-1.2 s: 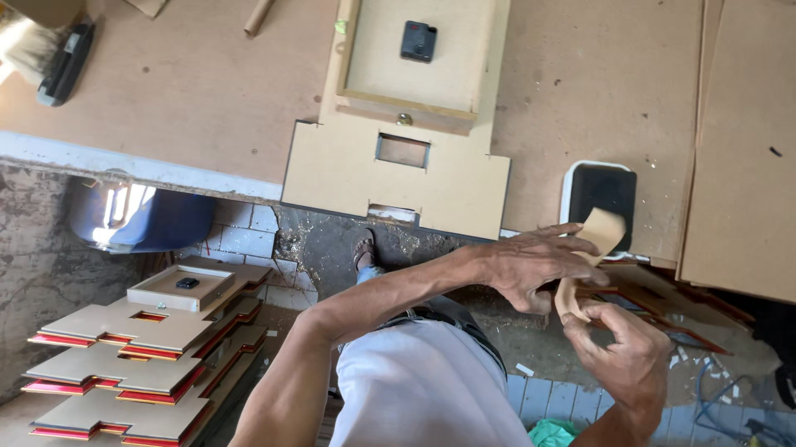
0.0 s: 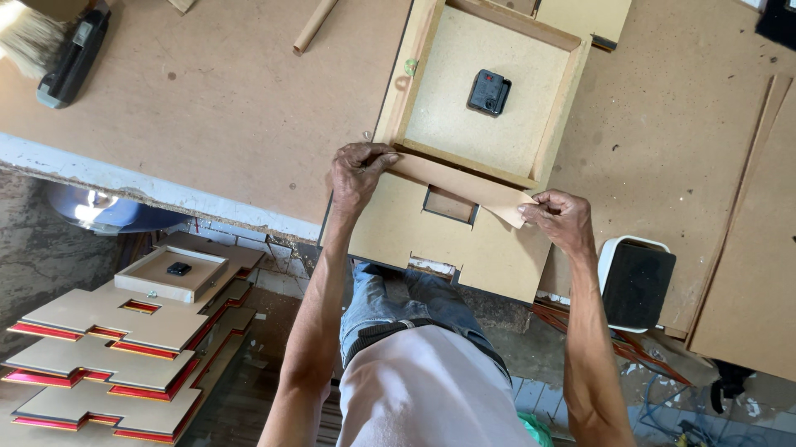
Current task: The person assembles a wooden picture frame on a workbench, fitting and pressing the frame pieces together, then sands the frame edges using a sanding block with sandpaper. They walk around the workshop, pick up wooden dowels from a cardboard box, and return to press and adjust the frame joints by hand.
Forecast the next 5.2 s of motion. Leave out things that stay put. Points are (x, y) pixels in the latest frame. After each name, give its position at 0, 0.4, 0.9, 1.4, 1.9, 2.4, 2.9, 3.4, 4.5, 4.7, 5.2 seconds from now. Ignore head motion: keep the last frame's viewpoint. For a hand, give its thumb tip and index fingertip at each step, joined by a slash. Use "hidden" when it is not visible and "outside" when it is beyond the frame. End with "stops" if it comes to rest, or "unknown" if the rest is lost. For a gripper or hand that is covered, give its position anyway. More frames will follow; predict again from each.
brown paper strip: (460, 183) (460, 178) (460, 178) (458, 181) (452, 179) (447, 171) (457, 172) (454, 172) (451, 178) (448, 176) (461, 175)
left hand: (396, 157)/(391, 150) (399, 151)/(389, 143) (397, 147)/(386, 137) (397, 152)/(385, 143) (397, 150)/(386, 142) (403, 147)/(393, 141) (403, 150)/(388, 133) (401, 162)/(405, 141) (408, 205)/(391, 163) (464, 223)/(462, 186) (447, 187)/(456, 162)
right hand: (522, 208)/(526, 201) (529, 199)/(534, 195) (531, 201)/(538, 196) (530, 197)/(536, 196) (508, 197)/(532, 165) (463, 168)/(473, 157) (514, 187)/(517, 173) (505, 196)/(514, 179) (487, 239)/(505, 202) (485, 234)/(504, 202) (476, 195)/(494, 174)

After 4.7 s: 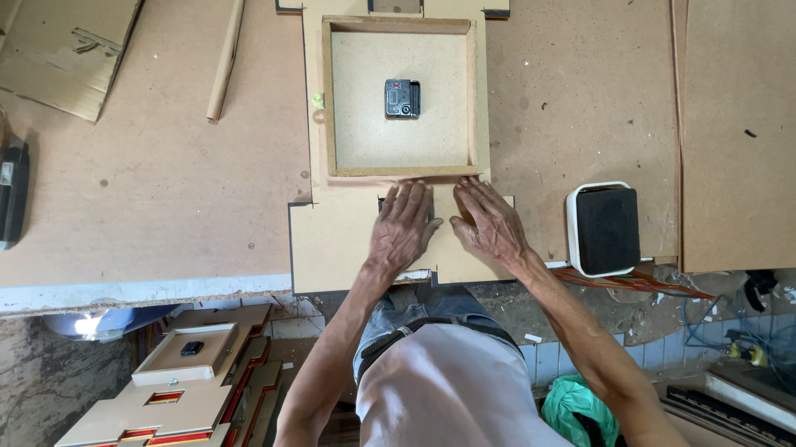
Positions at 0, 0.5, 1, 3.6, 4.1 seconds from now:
left hand: (430, 219)/(416, 185) (401, 192)/(400, 166) (388, 178)/(385, 161) unknown
right hand: (454, 222)/(461, 187) (430, 190)/(439, 165) (405, 180)/(417, 160) (415, 220)/(424, 186) (449, 210)/(453, 188)

